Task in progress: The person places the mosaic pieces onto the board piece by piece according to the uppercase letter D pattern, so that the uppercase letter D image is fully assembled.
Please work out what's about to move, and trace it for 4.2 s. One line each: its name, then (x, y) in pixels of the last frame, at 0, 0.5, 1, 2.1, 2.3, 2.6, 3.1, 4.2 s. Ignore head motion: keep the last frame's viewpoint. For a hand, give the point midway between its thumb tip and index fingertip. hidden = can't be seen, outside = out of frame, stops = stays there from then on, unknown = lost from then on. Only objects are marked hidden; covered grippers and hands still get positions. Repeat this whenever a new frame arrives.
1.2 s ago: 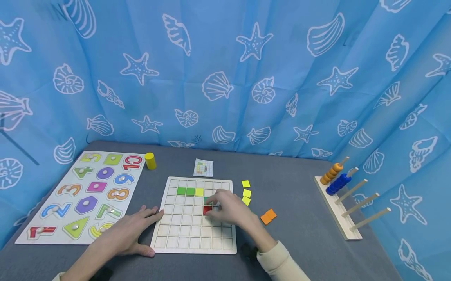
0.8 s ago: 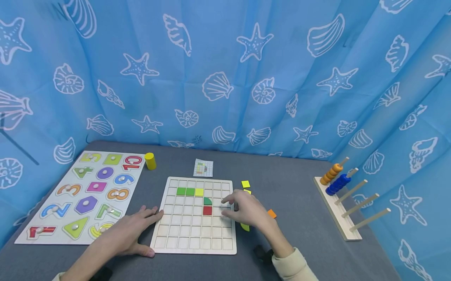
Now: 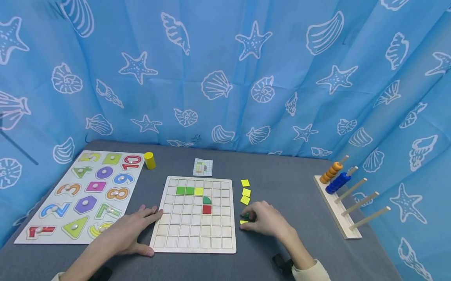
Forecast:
dark green quarter-circle tile: (245, 216) (247, 213) (248, 211) (239, 212) (232, 212) (221, 213) (207, 219) (206, 219)
right hand: (245, 222) (245, 216) (246, 215) (239, 215) (233, 215) (223, 216) (210, 221) (205, 223)

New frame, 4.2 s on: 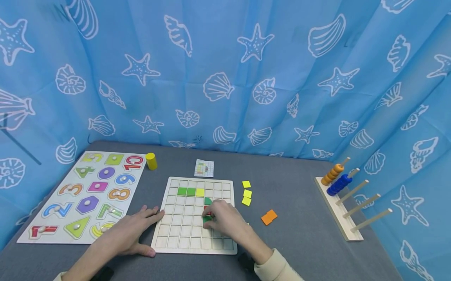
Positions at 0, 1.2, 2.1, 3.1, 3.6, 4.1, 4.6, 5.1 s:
yellow quarter-circle tile: hidden hidden (244, 227) (243, 226) (236, 224) (211, 226) (196, 230) (196, 230)
right hand: (206, 224) (224, 217) (246, 231) (242, 229) (235, 228) (210, 230) (195, 236) (195, 235)

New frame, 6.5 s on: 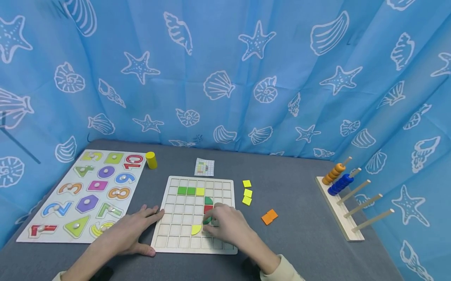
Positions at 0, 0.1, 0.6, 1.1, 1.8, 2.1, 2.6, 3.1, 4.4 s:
orange square tile: (267, 219) (267, 219) (267, 219) (267, 219) (261, 220) (260, 220) (258, 222) (257, 223) (222, 221)
right hand: (208, 226) (213, 223) (241, 217) (263, 221) (263, 224) (259, 224) (257, 226) (257, 227) (222, 223)

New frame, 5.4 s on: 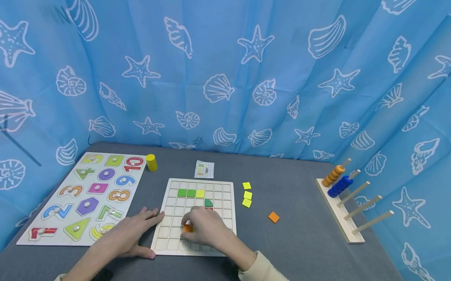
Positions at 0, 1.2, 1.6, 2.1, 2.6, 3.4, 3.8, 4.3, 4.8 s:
orange square tile: (273, 217) (273, 217) (273, 217) (273, 217) (274, 216) (275, 216) (276, 216) (271, 217) (255, 218)
right hand: (187, 231) (186, 236) (193, 230) (224, 224) (257, 218) (275, 217) (277, 218) (271, 218) (256, 219)

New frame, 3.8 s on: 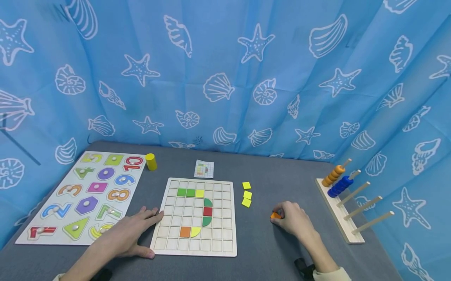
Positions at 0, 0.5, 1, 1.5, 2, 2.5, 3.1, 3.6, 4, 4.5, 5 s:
orange square tile: (276, 216) (270, 217) (255, 218) (235, 215) (206, 217) (180, 228) (173, 231) stops
right hand: (277, 218) (271, 218) (256, 219) (235, 217) (207, 218) (182, 231) (173, 234) (174, 235) (175, 234) (199, 222) (232, 210)

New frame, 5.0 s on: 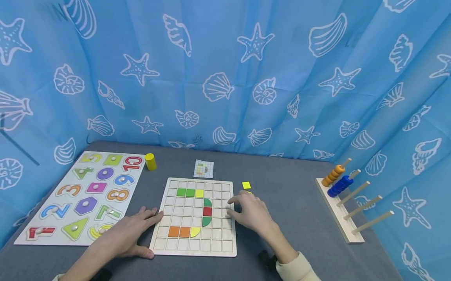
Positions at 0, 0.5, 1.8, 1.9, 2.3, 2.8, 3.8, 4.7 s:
yellow square tile: (246, 202) (246, 202) (243, 207) (243, 207) (241, 210) (235, 208) (187, 212) (175, 221)
right hand: (232, 209) (249, 205) (246, 209) (246, 209) (244, 213) (237, 210) (190, 213) (177, 222)

